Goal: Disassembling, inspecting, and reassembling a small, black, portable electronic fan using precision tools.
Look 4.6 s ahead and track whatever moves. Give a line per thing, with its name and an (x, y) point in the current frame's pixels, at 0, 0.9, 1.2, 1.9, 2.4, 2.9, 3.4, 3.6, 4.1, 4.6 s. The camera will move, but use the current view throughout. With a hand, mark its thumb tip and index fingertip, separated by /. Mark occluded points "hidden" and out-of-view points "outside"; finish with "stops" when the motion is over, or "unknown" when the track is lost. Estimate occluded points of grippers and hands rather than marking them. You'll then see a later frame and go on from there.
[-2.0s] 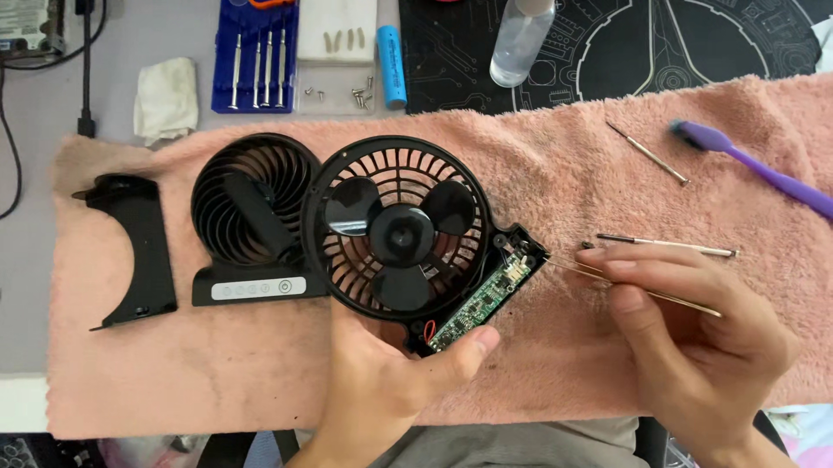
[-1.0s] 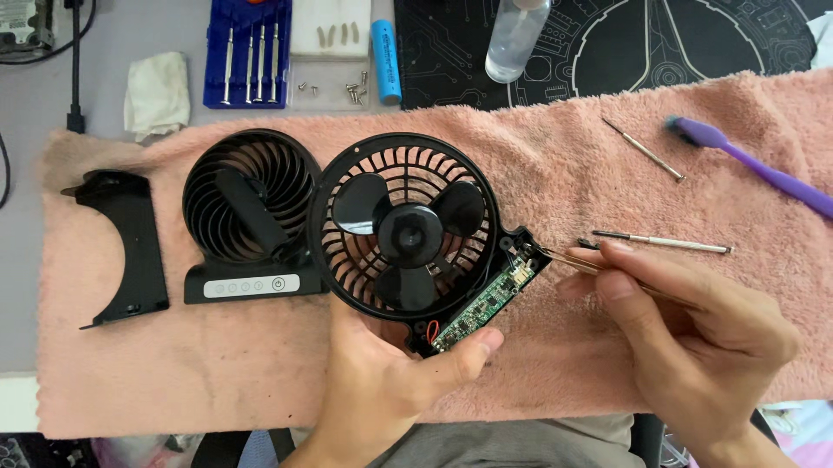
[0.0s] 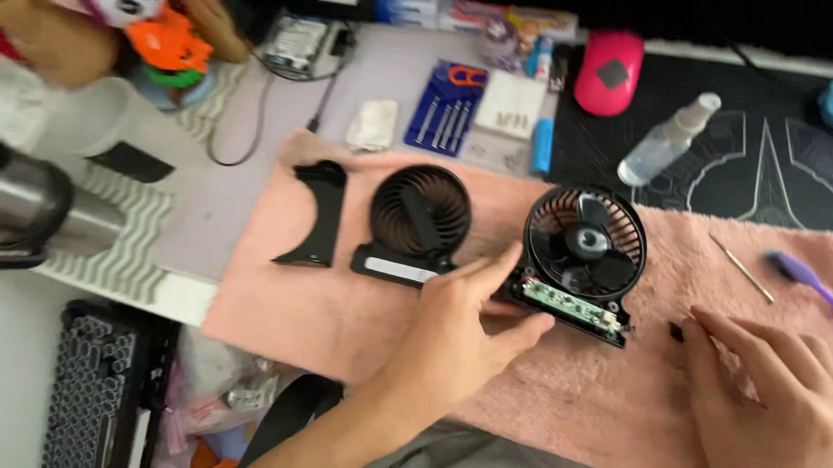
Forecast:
long black battery cover: (419, 218) (419, 218) (419, 218) (474, 288) (522, 350) (539, 365) (553, 374) (581, 388) (607, 410) (667, 381)
left hand: (551, 322)/(521, 240) (371, 278)/(369, 246) (436, 252)/(444, 191) (441, 252)/(460, 227) (522, 362)/(550, 337) (537, 369)/(563, 361) (556, 380)/(575, 369) (582, 394)/(598, 381) (621, 426)/(603, 424) (531, 383)/(488, 380)
right hand: (695, 310)/(700, 312) (726, 302)/(725, 290) (751, 318)/(745, 314) (711, 338)/(699, 323) (649, 336)/(647, 325) (644, 344)/(638, 326) (698, 350)/(672, 329) (685, 361)/(682, 340) (646, 446)/(631, 417) (730, 393)/(722, 378)

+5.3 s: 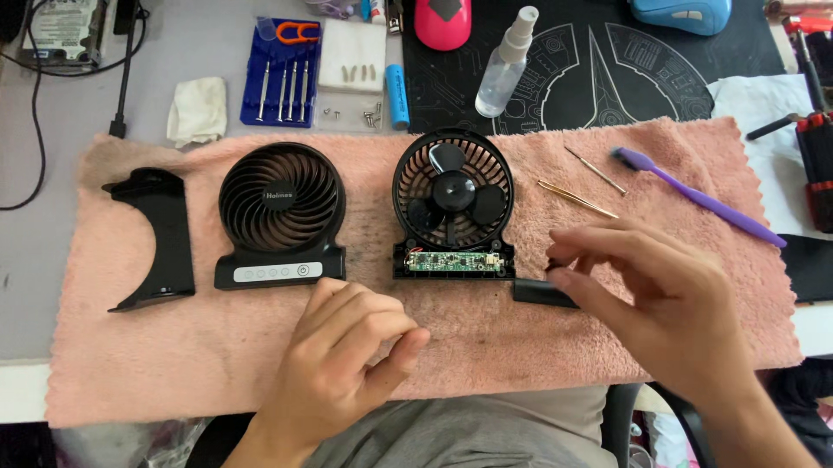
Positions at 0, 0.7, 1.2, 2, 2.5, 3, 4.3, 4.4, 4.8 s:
small black plastic clip: (556, 265) (498, 323) (476, 340) (449, 336) (441, 328) (419, 315) (388, 262) stops
left hand: (422, 334)/(407, 336) (482, 344)/(485, 321) (462, 340)/(469, 328) (432, 351)/(436, 322) (417, 345)/(427, 322) (393, 335)/(396, 312) (358, 293)/(357, 266) (362, 291)/(358, 264) (371, 283)/(367, 267)
right hand: (553, 277)/(553, 247) (498, 337)/(509, 302) (478, 364)/(483, 339) (441, 367)/(460, 316) (438, 358)/(471, 292) (420, 342)/(424, 285) (393, 277)/(385, 227) (396, 280)/(390, 233) (421, 282)/(422, 254)

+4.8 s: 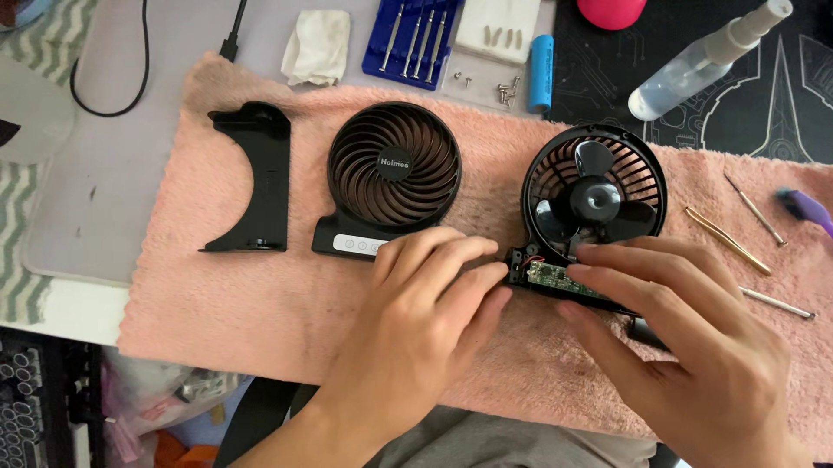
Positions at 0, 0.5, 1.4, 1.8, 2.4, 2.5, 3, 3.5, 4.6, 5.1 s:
black fan housing with blades and circuit board: (590, 217) (590, 218) (591, 219) (591, 216) (590, 216) (590, 215) (591, 214) (590, 214) (591, 233) (582, 233)
small black plastic clip: (513, 266) (526, 274) (527, 276) (526, 272) (523, 272) (525, 273) (526, 271) (525, 273) (569, 331) (581, 352)
left hand: (508, 292)/(503, 272) (526, 301)/(524, 281) (535, 293)/(525, 275) (526, 290)/(524, 273) (522, 287)/(523, 273) (523, 288)/(527, 273) (529, 290)/(523, 271) (527, 293)/(524, 265) (564, 351)/(566, 313) (568, 368)/(574, 330)
right hand: (564, 304)/(576, 273) (630, 298)/(649, 278) (622, 300)/(643, 277) (548, 312)/(548, 252) (535, 311)/(539, 256) (537, 309)/(540, 256) (549, 308)/(555, 253) (541, 327)/(554, 255) (599, 297)/(636, 334) (714, 260)/(688, 255)

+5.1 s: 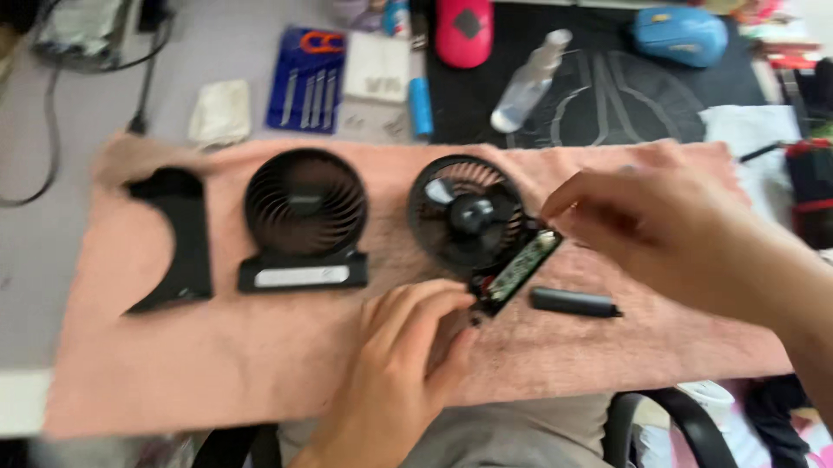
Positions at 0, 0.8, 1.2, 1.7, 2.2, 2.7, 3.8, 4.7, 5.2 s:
gold tweezers: hidden hidden (590, 234) (533, 227) (529, 227) (527, 240) (524, 229) (532, 233) (536, 237)
small black plastic clip: (475, 316) (524, 311) (510, 319) (500, 321) (497, 320) (495, 315) (495, 316) (502, 279) (507, 281)
left hand: (467, 332)/(468, 300) (518, 322)/(514, 296) (511, 336)/(500, 305) (499, 327)/(494, 304) (494, 326)/(489, 303) (493, 325)/(489, 295) (492, 325)/(488, 298) (507, 290)/(491, 266) (516, 289)/(501, 273)
right hand: (561, 223)/(548, 225) (602, 209)/(601, 212) (555, 259)/(538, 256) (517, 226)/(529, 258) (510, 218)/(523, 264) (515, 237)/(525, 276) (505, 218)/(527, 272) (520, 223)/(525, 271) (531, 231)/(520, 257)

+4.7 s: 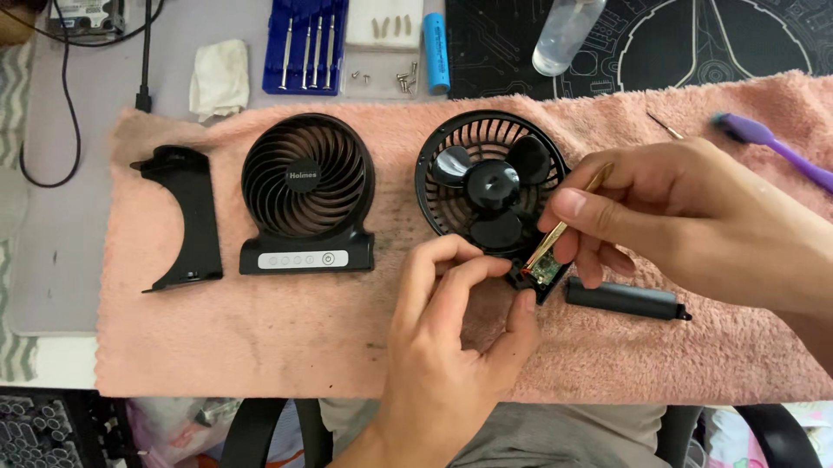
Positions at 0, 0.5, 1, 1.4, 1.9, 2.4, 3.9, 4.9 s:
black fan housing with blades and circuit board: (505, 199) (505, 199) (505, 199) (505, 199) (510, 197) (521, 186) stops
gold tweezers: (568, 217) (571, 222) (689, 297) (673, 347) (703, 212) (687, 217) (636, 176) (636, 176)
small black plastic clip: (518, 279) (527, 280) (530, 273) (536, 274) (538, 273) (517, 264) hidden hidden
left hand: (524, 293)/(505, 263) (539, 289)/(518, 270) (524, 281)/(527, 265) (531, 281)/(532, 269) (535, 279)/(534, 276) (515, 271)/(517, 262) (306, 118)/(307, 110) (358, 61)/(353, 68)
right hand: (553, 202)/(559, 261) (567, 213)/(552, 244) (639, 301)/(604, 290) (637, 339)/(614, 320) (715, 190)/(660, 212) (702, 182)/(643, 233) (676, 158)/(679, 152) (721, 150)/(720, 144)

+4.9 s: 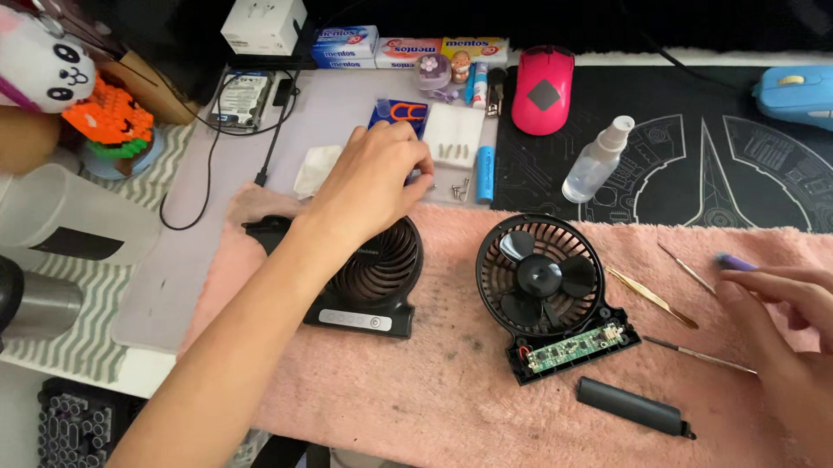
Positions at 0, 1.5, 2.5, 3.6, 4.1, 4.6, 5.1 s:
silver precision screwdriver with black shaft: (702, 355) (702, 355) (716, 362) (717, 313) (725, 311) (735, 310) (736, 318)
left hand: (428, 176)/(423, 180) (436, 193)/(439, 193) (429, 196)/(432, 183) (451, 197)/(451, 186) (435, 180)/(432, 169) (433, 190)/(430, 183) (438, 204)/(439, 198)
right hand: (729, 287)/(727, 282) (743, 281)/(739, 272) (722, 365)/(722, 355) (730, 332)/(720, 314) (740, 329)/(727, 314) (749, 324)/(726, 311) (753, 331)/(748, 324)

